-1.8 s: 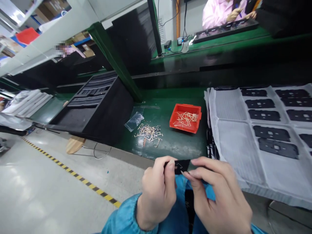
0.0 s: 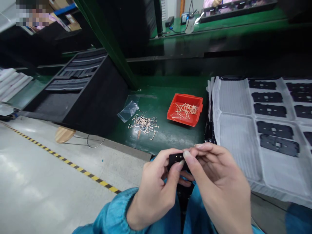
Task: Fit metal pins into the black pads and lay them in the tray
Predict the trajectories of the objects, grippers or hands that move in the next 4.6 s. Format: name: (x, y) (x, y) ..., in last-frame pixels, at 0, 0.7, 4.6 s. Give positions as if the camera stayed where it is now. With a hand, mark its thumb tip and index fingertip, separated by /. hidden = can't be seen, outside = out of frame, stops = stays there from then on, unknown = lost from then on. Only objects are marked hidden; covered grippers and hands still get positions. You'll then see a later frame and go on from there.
black pad with cutouts: (179, 161) (183, 161) (197, 205)
left hand: (183, 163)/(188, 154) (169, 151)/(178, 155) (162, 159)/(173, 166)
right hand: (188, 153)/(196, 150) (200, 160)/(211, 148) (233, 193)/(235, 189)

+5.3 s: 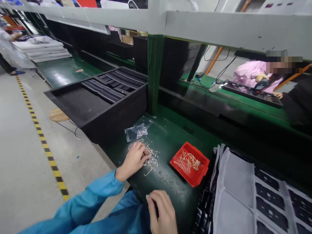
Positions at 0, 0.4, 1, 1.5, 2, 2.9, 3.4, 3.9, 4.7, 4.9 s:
black pad with cutouts: (271, 230) (271, 230) (271, 230) (271, 230) (271, 230) (271, 230) outside (244, 218) (166, 217) (167, 224)
small bent metal pin: hidden (156, 152) (151, 153) (149, 152) (148, 150) (159, 164) hidden hidden (170, 225) (169, 228)
left hand: (150, 153)/(148, 153) (159, 150)/(157, 149) (152, 146)/(153, 147) (150, 147)/(151, 148) (147, 147)/(145, 142) (156, 158)/(157, 161) outside (240, 223)/outside (169, 229)/(170, 212) outside/(172, 220)
right hand: (153, 199)/(147, 202) (155, 199)/(151, 204) (151, 158)/(149, 158) (146, 154)/(145, 154) (145, 156)/(143, 154) (161, 170)/(161, 168) unknown

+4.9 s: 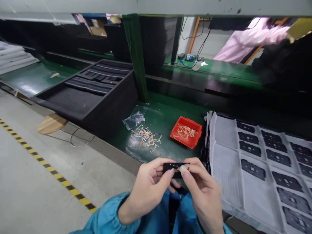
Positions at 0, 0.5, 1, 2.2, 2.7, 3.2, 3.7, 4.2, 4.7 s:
black pad with cutouts: (175, 170) (181, 178) (194, 182) hidden hidden hidden hidden (189, 134) (184, 100)
small bent metal pin: (177, 169) (180, 176) hidden hidden hidden hidden hidden hidden hidden
left hand: (180, 170)/(179, 165) (174, 168)/(180, 173) (172, 169)/(178, 174) unknown
right hand: (183, 170)/(180, 173) (183, 175)/(181, 180) (185, 172)/(193, 166) outside outside outside outside (175, 173)/(173, 167) (163, 163)/(159, 166)

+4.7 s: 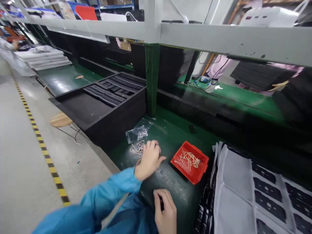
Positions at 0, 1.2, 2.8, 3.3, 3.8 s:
black pad with cutouts: (271, 229) (271, 229) hidden (157, 197) (158, 201)
small bent metal pin: hidden (160, 173) hidden (164, 207) (162, 200)
left hand: (165, 151)/(162, 147) (161, 174)/(162, 175) outside (150, 193)/(157, 196) (154, 215)/(158, 188)
right hand: (157, 194)/(152, 195) (161, 172)/(158, 175) unknown

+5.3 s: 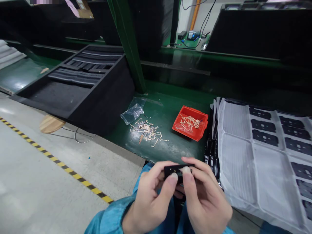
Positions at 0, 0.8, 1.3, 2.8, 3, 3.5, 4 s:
black pad with cutouts: (177, 173) (178, 173) (172, 182) (184, 201) (154, 121) (197, 96) hidden
left hand: (175, 174)/(182, 168) (173, 170)/(174, 175) (170, 173)/(172, 183) (163, 206)/(177, 209) (161, 116)/(162, 119) (159, 101)/(158, 98) (160, 126)/(158, 122)
right hand: (184, 173)/(180, 172) (179, 172)/(194, 161) (188, 185)/(188, 179) unknown

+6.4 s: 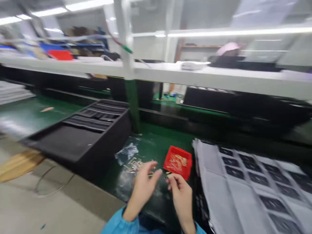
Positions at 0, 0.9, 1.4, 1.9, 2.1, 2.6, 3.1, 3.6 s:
black pad with cutouts: (234, 172) (254, 195) (161, 198) (164, 205) (166, 207) (169, 216) (171, 224) (168, 227)
small bent metal pin: (167, 174) (166, 190) (165, 201) (166, 200) (167, 204) hidden hidden hidden
left hand: (160, 168)/(162, 164) (253, 196)/(255, 200) (156, 214)/(161, 193) (164, 207)/(164, 197) (165, 209)/(166, 200) (165, 211)/(171, 211) (161, 208)/(165, 219) (159, 213)/(165, 225)

